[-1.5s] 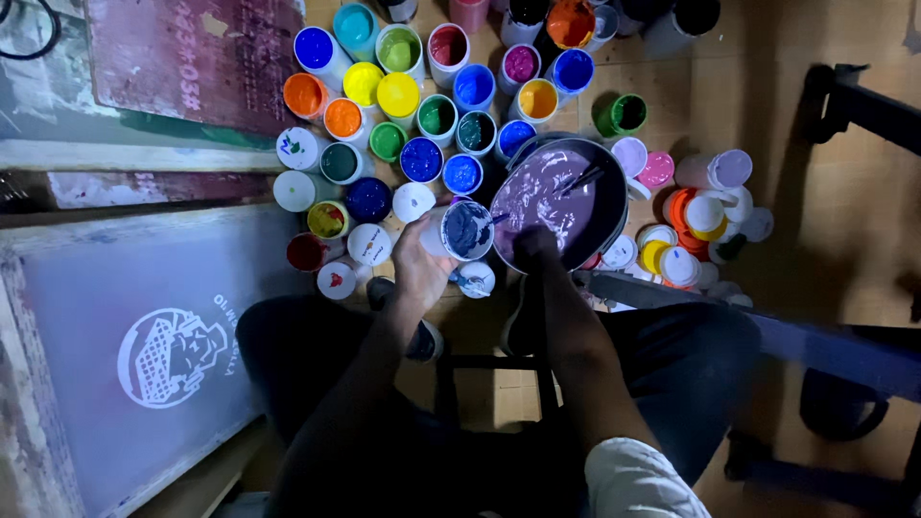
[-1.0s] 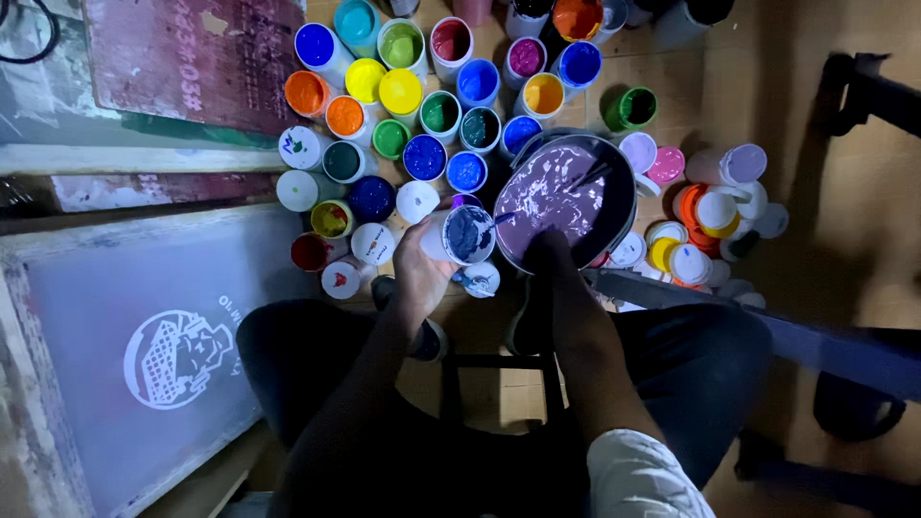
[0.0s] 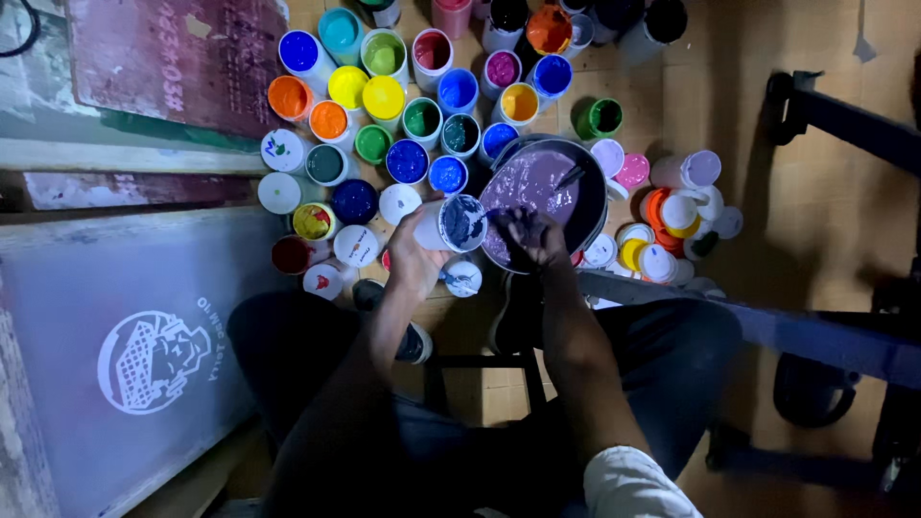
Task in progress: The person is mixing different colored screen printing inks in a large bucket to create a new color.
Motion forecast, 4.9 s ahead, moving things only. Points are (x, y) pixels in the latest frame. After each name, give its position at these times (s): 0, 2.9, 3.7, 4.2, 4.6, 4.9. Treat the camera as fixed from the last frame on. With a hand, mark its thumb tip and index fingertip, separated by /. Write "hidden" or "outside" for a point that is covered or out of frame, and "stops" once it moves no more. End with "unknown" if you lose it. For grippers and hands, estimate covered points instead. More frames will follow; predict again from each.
white jar of gray-blue ink: (453, 224) (431, 214) (424, 213) (428, 217) (430, 227) (434, 227)
left hand: (421, 203)/(436, 199) (398, 203)/(414, 204) (388, 200)/(406, 205) (394, 203)/(409, 208) (400, 212)/(411, 217) (401, 211)/(413, 217)
right hand: (537, 209)/(526, 208) (503, 226)/(501, 237) (531, 216)/(535, 223) (516, 230)/(520, 241) (503, 246)/(508, 248) (504, 241)/(509, 247)

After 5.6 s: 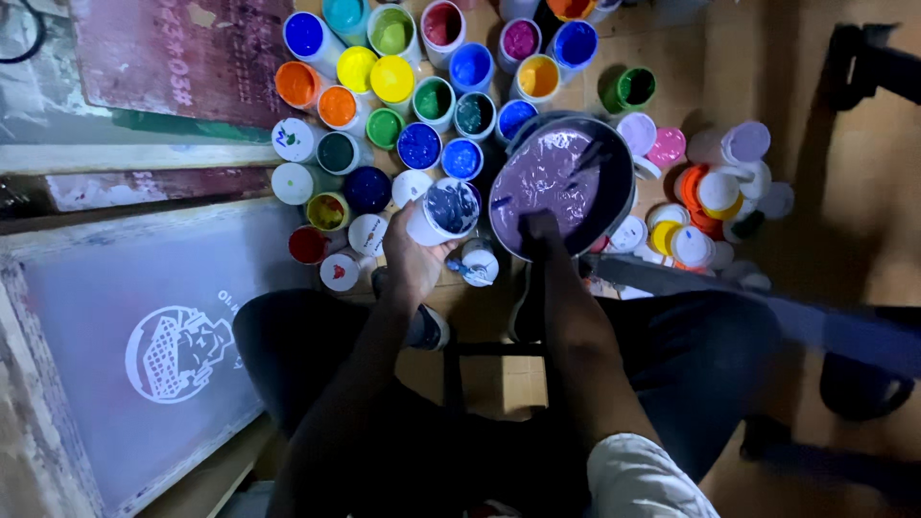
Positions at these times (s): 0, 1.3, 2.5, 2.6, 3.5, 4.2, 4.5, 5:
white jar of gray-blue ink: (445, 211) (454, 204) (432, 207) (431, 206) (423, 193) (418, 193) (407, 170) (404, 186)
white spray bottle with blue nozzle: (478, 266) (478, 266) (478, 266) (478, 266) (478, 266) (463, 257) (447, 267) (465, 303)
left hand: (412, 193)/(428, 198) (418, 190)/(437, 193) (389, 186)/(420, 184) (387, 187)/(416, 185) (380, 182)/(408, 181) (379, 173)/(398, 161) (363, 165)/(386, 149) (361, 168)/(384, 150)
right hand: (517, 221)/(525, 223) (571, 184)/(564, 194) (533, 187)/(545, 171) (542, 195)/(553, 174) (559, 177)/(566, 180) (464, 237)/(469, 250) (462, 305)/(458, 243) (449, 295)/(448, 240)

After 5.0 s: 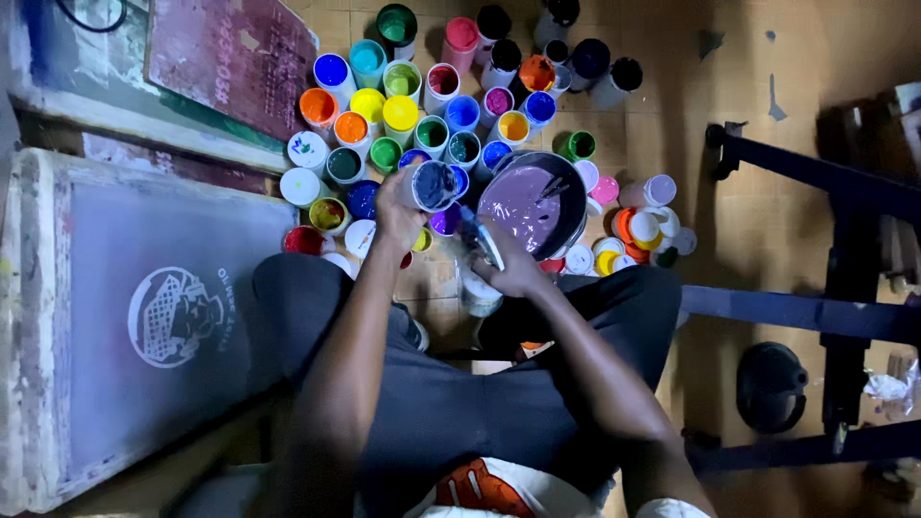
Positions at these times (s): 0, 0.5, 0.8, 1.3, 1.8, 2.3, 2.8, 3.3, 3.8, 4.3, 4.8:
white spray bottle with blue nozzle: (482, 273) (489, 287) (494, 283) (490, 281) (490, 282) (494, 278) (490, 283) (501, 279) stops
left hand: (401, 165)/(415, 158) (411, 169)/(420, 161) (403, 168)/(419, 163) (408, 171)/(422, 175) stops
right hand: (469, 267)/(473, 220) (452, 249)/(462, 232) (459, 235)/(467, 241) (460, 248)/(463, 222) (468, 236)/(470, 238) (462, 231)/(469, 234) (460, 246)/(466, 231) (465, 231)/(474, 241) (461, 239)/(462, 220) (466, 229)/(477, 237) (466, 231)/(472, 235)

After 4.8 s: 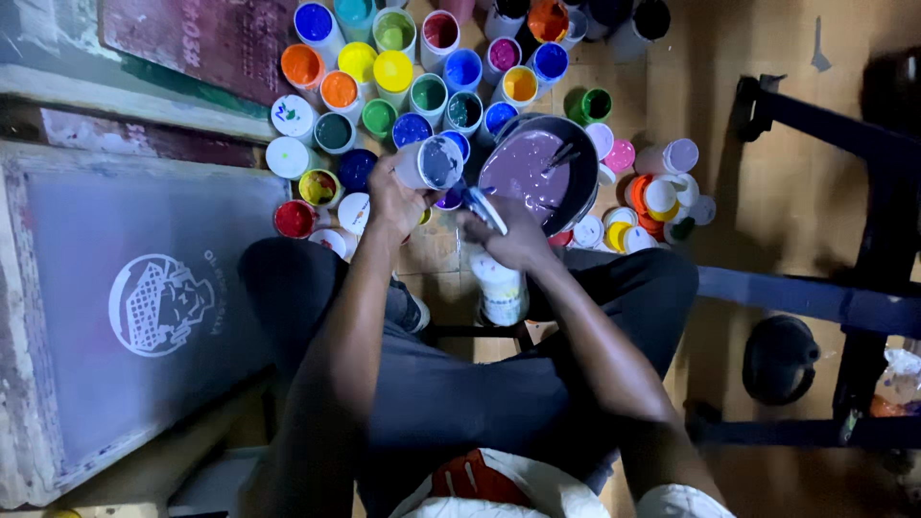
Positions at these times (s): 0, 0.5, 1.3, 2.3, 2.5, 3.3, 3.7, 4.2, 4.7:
white spray bottle with blue nozzle: (498, 273) (493, 271) (500, 264) (498, 261) (496, 252) (509, 253) (511, 254) (495, 247) (512, 257)
right hand: (461, 221)/(468, 225) (458, 230)/(463, 205) (465, 224)/(472, 216) (465, 223)/(470, 205) (466, 205)/(478, 207) (469, 209)/(479, 212) (468, 213)/(475, 210) (465, 209)/(471, 200) (474, 201)/(484, 217)

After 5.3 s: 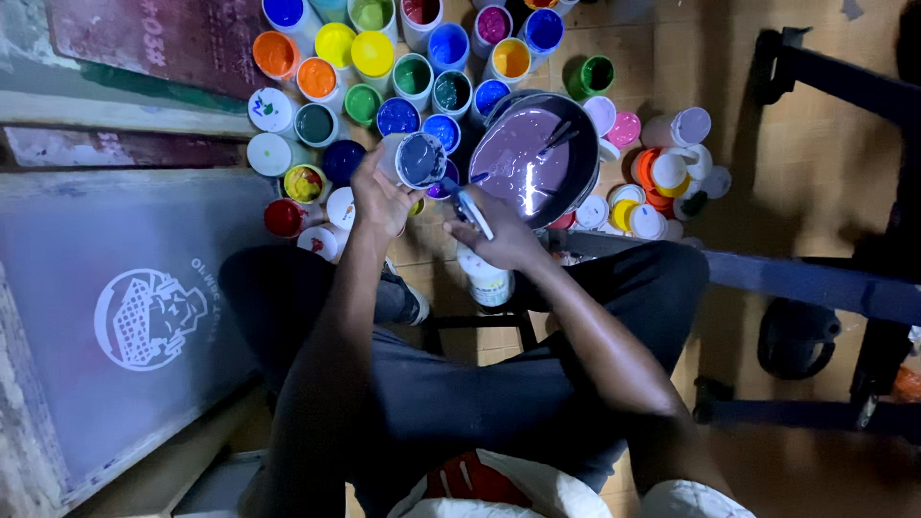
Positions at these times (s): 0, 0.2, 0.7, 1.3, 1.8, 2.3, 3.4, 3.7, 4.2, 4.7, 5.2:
white jar of gray-blue ink: (413, 160) (416, 160) (419, 161) (378, 146) (381, 148) (390, 154) (412, 163) (406, 160) (415, 152) stops
white spray bottle with blue nozzle: (485, 266) (496, 270) (482, 251) (450, 233) (448, 230) (449, 239) stops
left hand: (378, 143)/(397, 144) (380, 141)/(397, 142) (384, 143)/(403, 147) (344, 140)/(361, 141) (346, 140)/(360, 144) (357, 142)/(368, 144) (405, 158)/(387, 153) (372, 143)/(384, 145) (380, 133)/(393, 139) stops
right hand: (443, 226)/(451, 212) (451, 218)/(459, 220) (451, 231)/(452, 208) (437, 231)/(441, 208) (448, 242)/(442, 232) (526, 186)/(533, 186) (529, 199)/(519, 179) (515, 192)/(513, 189) (533, 191)/(530, 183) (546, 189)/(538, 185) (507, 198)/(511, 198)

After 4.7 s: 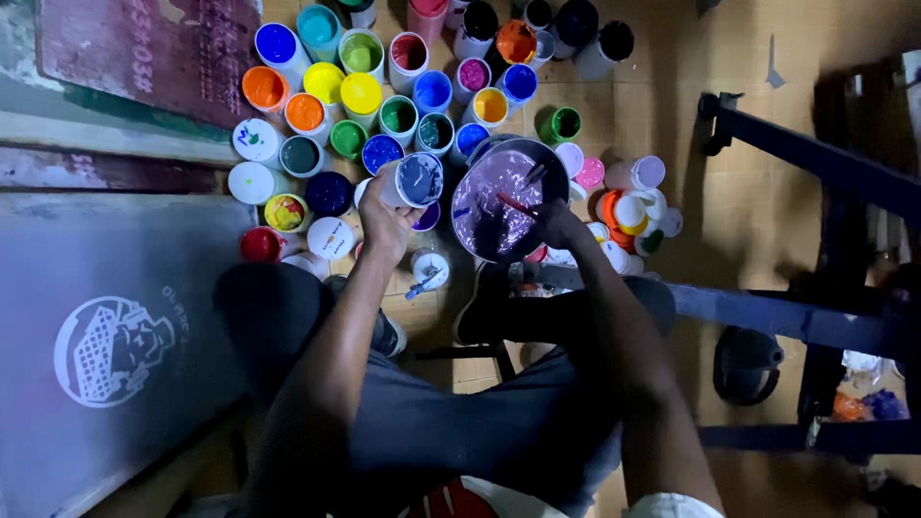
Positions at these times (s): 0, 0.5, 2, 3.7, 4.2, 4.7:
white jar of gray-blue ink: (413, 181) (414, 182) (431, 195) stops
blue mixing stick: (463, 213) (463, 213) (463, 213) (463, 213) (470, 223) (478, 234)
left hand: (380, 169)/(389, 178) (380, 167)/(389, 174) (404, 172)/(413, 175) stops
right hand: (528, 222)/(520, 218) (487, 230)/(491, 230) (495, 176)/(500, 161) (503, 221)/(502, 218) (477, 235)/(477, 231) (484, 207)/(497, 209)

